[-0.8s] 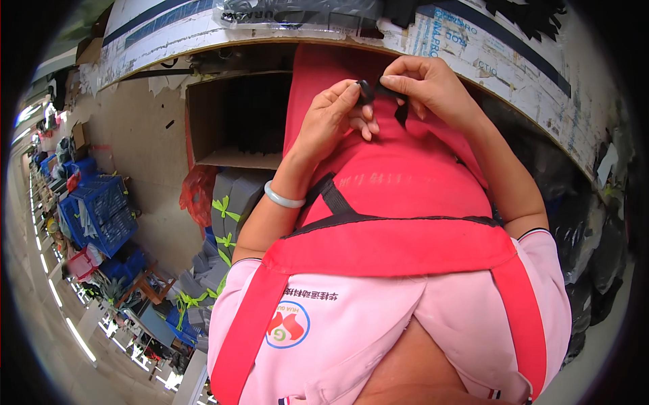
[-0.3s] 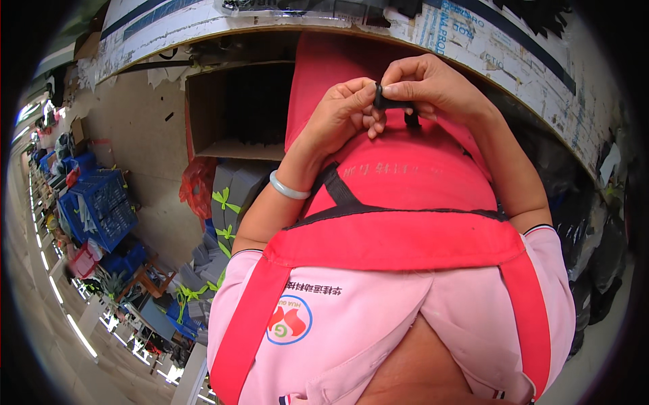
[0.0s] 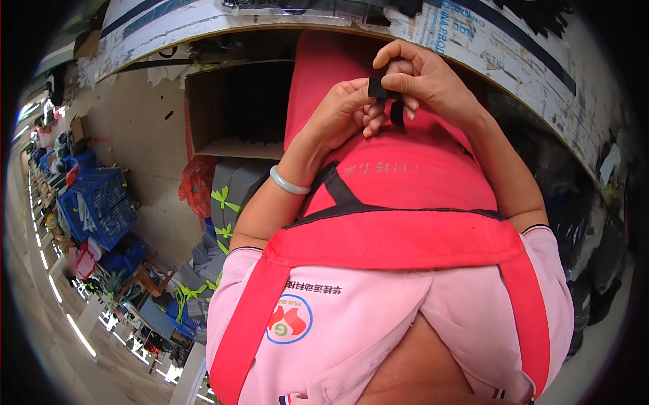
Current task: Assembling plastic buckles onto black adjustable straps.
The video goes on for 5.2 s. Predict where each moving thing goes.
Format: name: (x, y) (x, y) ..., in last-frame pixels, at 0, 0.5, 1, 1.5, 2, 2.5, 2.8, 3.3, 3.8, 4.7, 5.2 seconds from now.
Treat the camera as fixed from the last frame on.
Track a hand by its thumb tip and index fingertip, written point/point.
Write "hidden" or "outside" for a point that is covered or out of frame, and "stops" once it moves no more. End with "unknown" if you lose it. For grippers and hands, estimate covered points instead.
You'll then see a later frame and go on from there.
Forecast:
black plastic buckle: (378, 95) (377, 68) (375, 65) (377, 86) (370, 66) (372, 74) (381, 91) (366, 81) (377, 87) (376, 97) (382, 103)
short black strap: (392, 99) (394, 59) (371, 59) (380, 79) (379, 73) (371, 66) (381, 81) (368, 79) (374, 78) (377, 74) (376, 80)
left hand: (374, 85)/(386, 95) (362, 62)/(370, 65) (373, 76)/(371, 62) (372, 92)/(377, 81) (366, 78)/(367, 62) (362, 81)/(364, 67) (369, 95)/(378, 84) (363, 88)/(364, 75) (370, 98)/(375, 87) (368, 103)/(372, 93) (360, 83)/(360, 74)
right hand: (386, 80)/(379, 69) (404, 56)/(395, 52) (385, 69)/(385, 67) (386, 78)/(386, 87) (387, 78)/(384, 83) (391, 67)/(385, 69) (388, 83)/(388, 92) (378, 102)/(387, 110) (388, 81)/(384, 86) (389, 61)/(390, 57) (381, 63)/(383, 60)

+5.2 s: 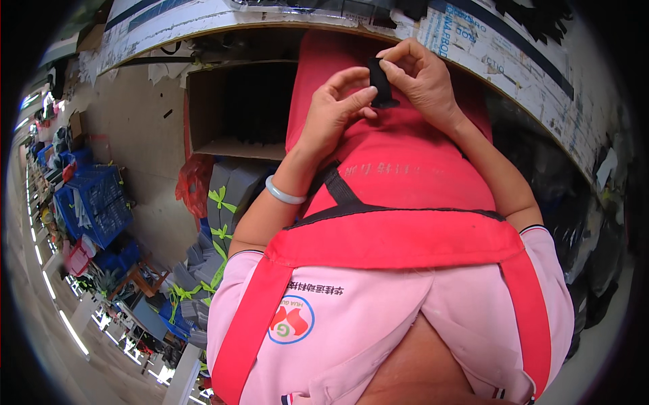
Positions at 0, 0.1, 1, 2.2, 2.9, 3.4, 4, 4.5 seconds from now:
black plastic buckle: hidden hidden hidden hidden (422, 25) (397, 35) (393, 57) (399, 66)
handful of black plastic buckles: hidden hidden hidden outside (381, 68) (385, 67) (378, 81) (385, 88)
pile of black straps: (535, 17) (535, 17) (535, 17) (535, 17) (535, 17) (535, 17) outside outside
left hand: (363, 84)/(364, 75) (379, 91)/(381, 79) (227, 116)/(212, 108) outside (389, 33)/(399, 40) (394, 39)/(400, 36) (391, 57)/(397, 58) (401, 68)/(403, 73)
right hand: (385, 65)/(386, 62) (386, 66)/(386, 62) (431, 35)/(429, 34) (435, 34)/(438, 31) (438, 34)/(419, 31) (410, 50)/(406, 36) outside (529, 1)/(549, 15)

